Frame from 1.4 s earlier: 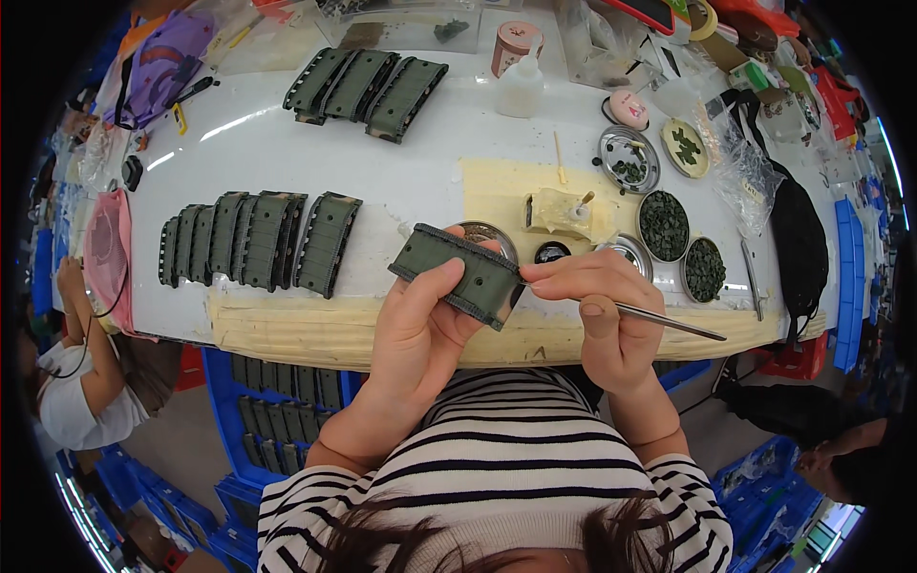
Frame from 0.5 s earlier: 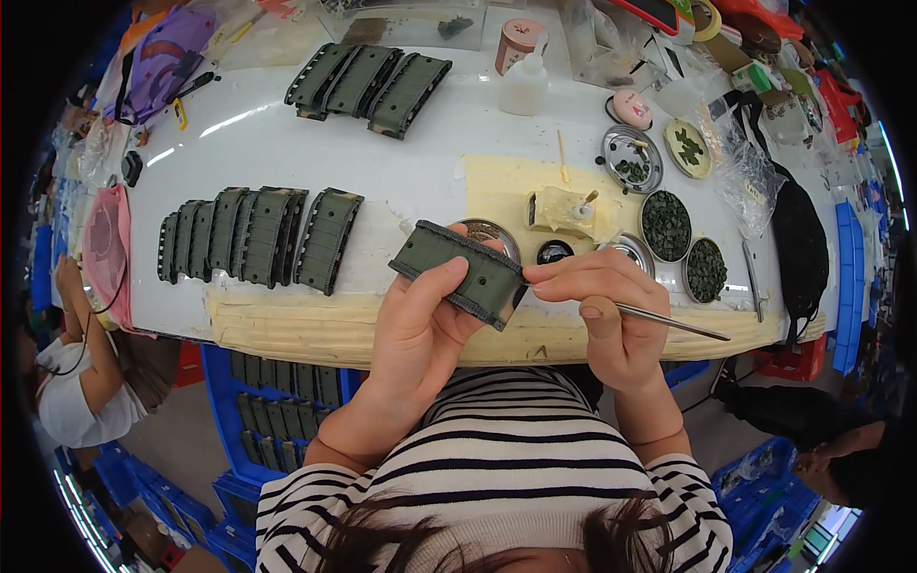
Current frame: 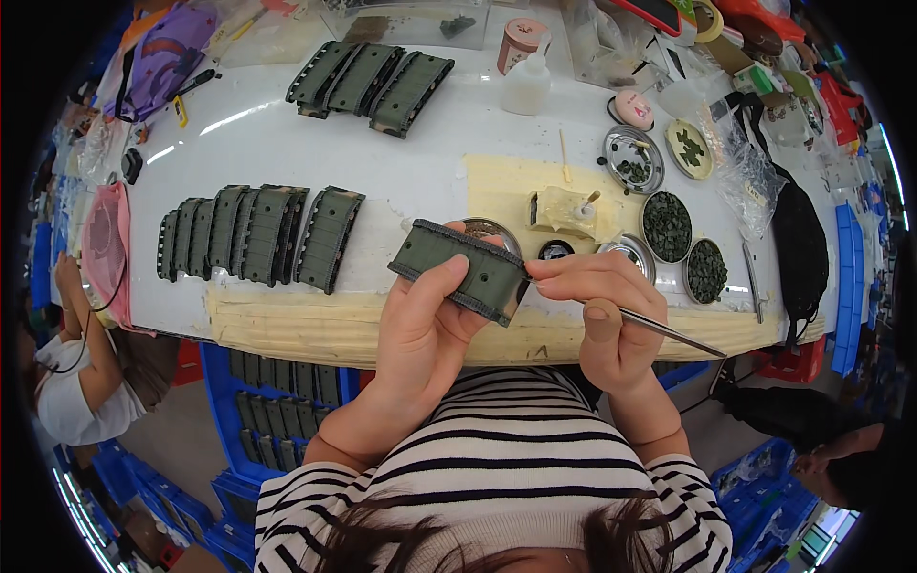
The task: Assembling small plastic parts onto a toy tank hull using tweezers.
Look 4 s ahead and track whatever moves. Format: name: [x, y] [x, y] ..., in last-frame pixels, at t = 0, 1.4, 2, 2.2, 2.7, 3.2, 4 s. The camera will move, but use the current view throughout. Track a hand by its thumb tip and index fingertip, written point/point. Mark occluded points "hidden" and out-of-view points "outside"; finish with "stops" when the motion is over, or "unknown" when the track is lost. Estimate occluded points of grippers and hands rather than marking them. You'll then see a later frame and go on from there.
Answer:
metal tweezers: [628, 315] [631, 310] [629, 308] [629, 310] [628, 311] [624, 318] [627, 343]
right hand: [565, 299]/[546, 286] [564, 294]/[548, 281] [568, 292]/[547, 279] [569, 292]/[549, 279] [568, 298]/[548, 281] [567, 298]/[547, 286] [578, 334]/[555, 295]

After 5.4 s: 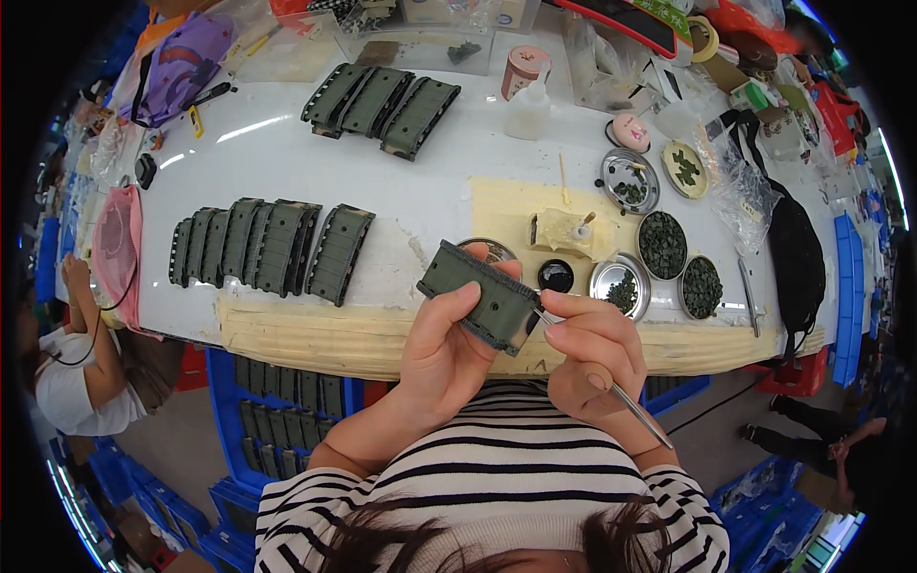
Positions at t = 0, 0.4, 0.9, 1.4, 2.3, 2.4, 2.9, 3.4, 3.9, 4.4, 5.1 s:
green camouflage toy tank hull: [480, 295] [479, 295] [479, 294] [476, 295] [466, 272] [457, 265] [452, 253] [469, 275] stops
metal tweezers: [606, 378] [605, 379] [604, 376] [602, 376] [636, 371] [634, 379] [602, 391] [580, 382] [579, 379] [572, 378] [583, 374]
left hand: [465, 288]/[481, 250] [462, 286]/[478, 247] [460, 285]/[479, 246] [459, 288]/[475, 246] [399, 240]/[458, 208] [387, 237]/[459, 213] [383, 232]/[454, 229] [396, 247]/[453, 248] [391, 256]/[441, 240] [394, 257]/[440, 243] [401, 256]/[447, 244]
right hand: [568, 373]/[553, 325] [565, 380]/[552, 327] [566, 375]/[550, 326] [565, 373]/[551, 328] [605, 407]/[580, 329] [588, 425]/[573, 336] [535, 422]/[535, 341] [518, 366]/[518, 317] [516, 366]/[516, 312] [536, 344]/[518, 314] [521, 368]/[522, 318]

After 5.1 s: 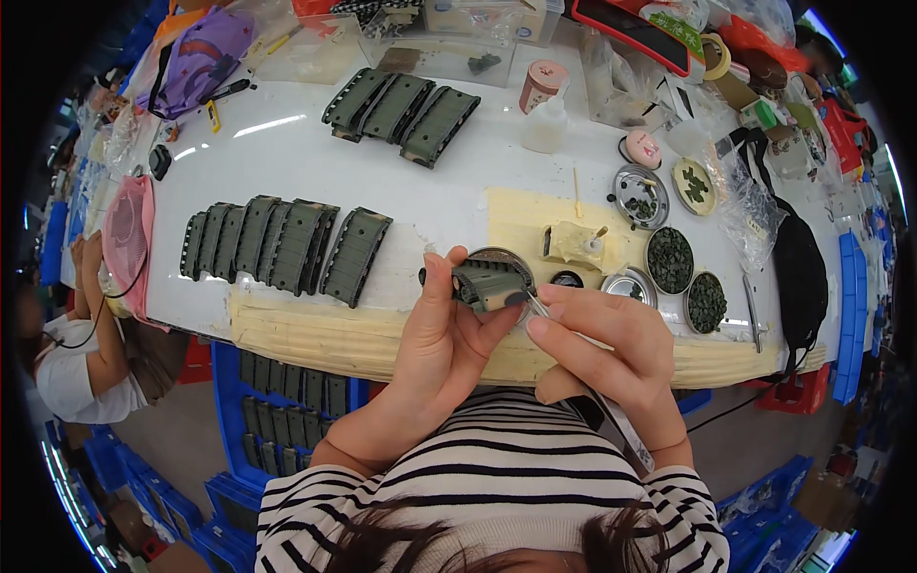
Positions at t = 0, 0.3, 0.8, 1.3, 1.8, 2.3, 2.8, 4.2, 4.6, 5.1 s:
green camouflage toy tank hull: [484, 284] [483, 287] [484, 288] [476, 288] [476, 289] [476, 291] [477, 292] [479, 294] [472, 287] [466, 269]
metal tweezers: [592, 381] [590, 382] [584, 388] [624, 372] [618, 372] [619, 374] [618, 375] [620, 373] [643, 375] [617, 382]
left hand: [419, 261]/[464, 251] [420, 262]/[465, 253] [418, 266]/[462, 252] [442, 303]/[439, 208] unknown
right hand: [532, 374]/[536, 325] [532, 365]/[536, 323] [551, 349]/[536, 325] [573, 401]/[565, 325] [563, 395]/[561, 328] [568, 394]/[560, 329] [570, 394]/[561, 328] [580, 392]/[560, 332] [592, 381]/[586, 338] [565, 406]/[555, 336]

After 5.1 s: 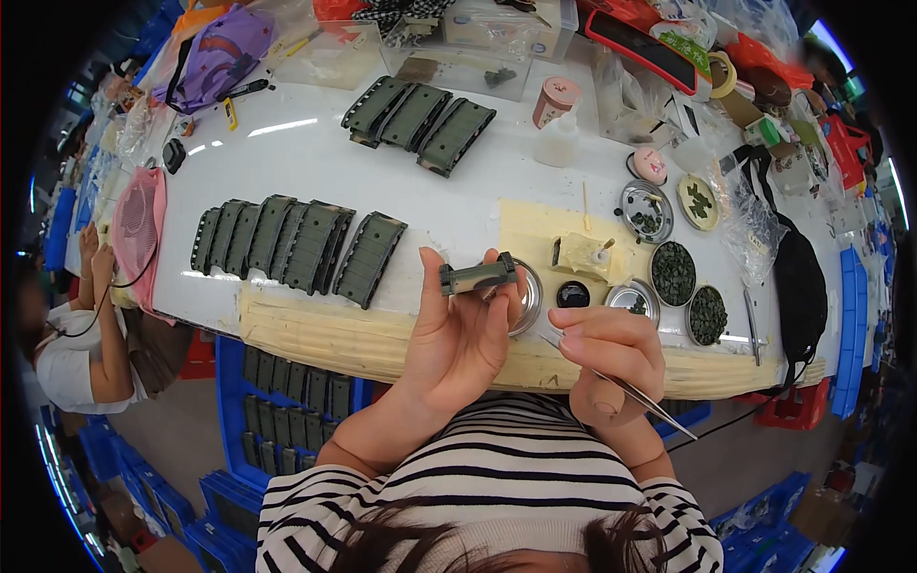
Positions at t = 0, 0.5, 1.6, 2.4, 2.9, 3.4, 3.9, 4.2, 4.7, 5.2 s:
green camouflage toy tank hull: [479, 275] [403, 267] [453, 278] [485, 291] [491, 298] [491, 304] [474, 294] [474, 295] [472, 293] [466, 289]
metal tweezers: [622, 384] [564, 308] [604, 293] [600, 283] [566, 339] stops
left hand: [415, 256]/[502, 250] [405, 265]/[393, 220] [478, 299]/[483, 285] [502, 291]/[510, 300] [501, 295]/[514, 296] [505, 303]/[518, 299] [503, 306]/[508, 301] stops
right hand: [572, 406]/[564, 339] [519, 302]/[518, 292] [566, 275]/[539, 288] [584, 268]/[536, 285] [525, 310]/[535, 301] [524, 317]/[536, 312] stops

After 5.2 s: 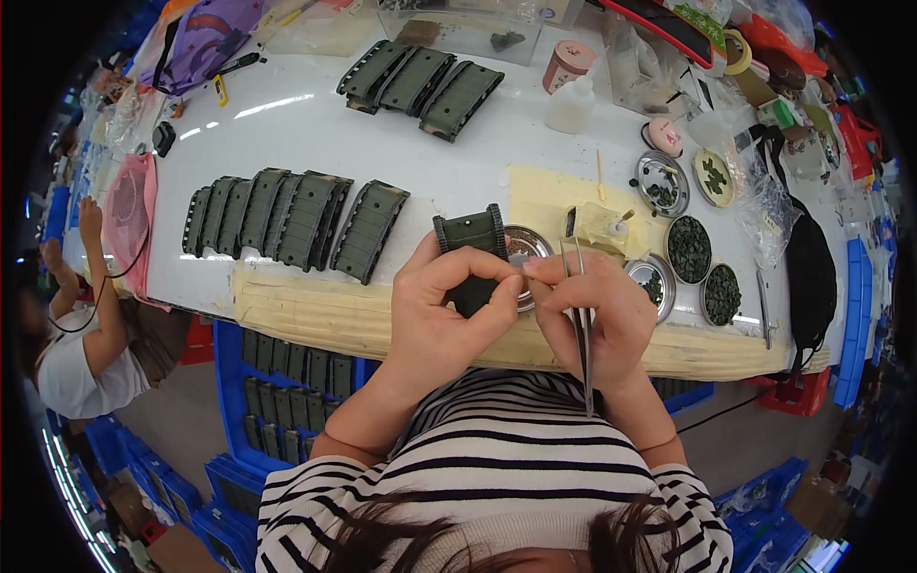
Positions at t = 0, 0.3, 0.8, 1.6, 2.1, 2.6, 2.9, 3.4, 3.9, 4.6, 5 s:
green camouflage toy tank hull: [474, 262] [476, 257] [476, 260] [476, 254] [483, 265] [473, 257] [490, 272] [483, 262] [502, 278] stops
metal tweezers: [582, 324] [591, 318] [569, 323] [576, 319] [595, 323] [596, 322] [566, 329] [556, 329] [625, 304] [634, 302] [633, 304]
left hand: [512, 286]/[513, 274] [512, 280]/[509, 269] [512, 287]/[515, 268] [514, 284]/[513, 267] [515, 297]/[515, 280] [510, 277]/[515, 263] [511, 273]/[521, 268] [495, 252]/[505, 245] [494, 259]/[512, 278] stops
right hand: [536, 297]/[552, 295] [546, 284]/[561, 284] [537, 293]/[548, 289] [538, 288]/[557, 295] [542, 295]/[563, 296] [552, 288]/[569, 292] [542, 291]/[556, 305] [503, 332]/[533, 295] [567, 309]/[566, 270] [580, 308]/[564, 277] [575, 304]/[561, 277]

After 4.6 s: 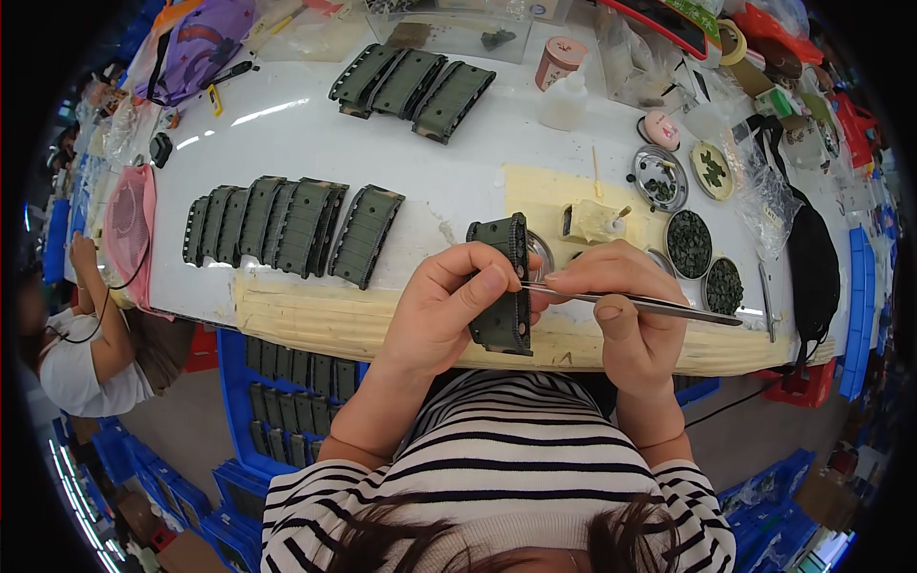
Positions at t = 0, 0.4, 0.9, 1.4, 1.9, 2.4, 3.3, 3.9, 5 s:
green camouflage toy tank hull: [500, 284] [501, 283] [492, 275] [488, 274] [483, 260] [473, 259] [468, 267] [488, 258] [486, 259]
metal tweezers: [630, 301] [629, 303] [626, 301] [629, 298] [650, 288] [647, 309] [646, 309] [630, 339] [623, 338]
left hand: [492, 263]/[505, 286] [494, 265]/[511, 284] [499, 275]/[514, 281] [502, 278]/[515, 281] [493, 268]/[509, 226] [472, 260]/[471, 206] [447, 251]/[454, 218] [467, 249]/[478, 209] [466, 249]/[479, 214]
right hand: [576, 308]/[559, 277] [571, 304]/[556, 277] [566, 304]/[553, 281] [569, 294]/[551, 283] [621, 267]/[585, 271] [614, 286]/[611, 276] [615, 288]/[610, 278] [580, 328]/[563, 308] [567, 327]/[555, 305]

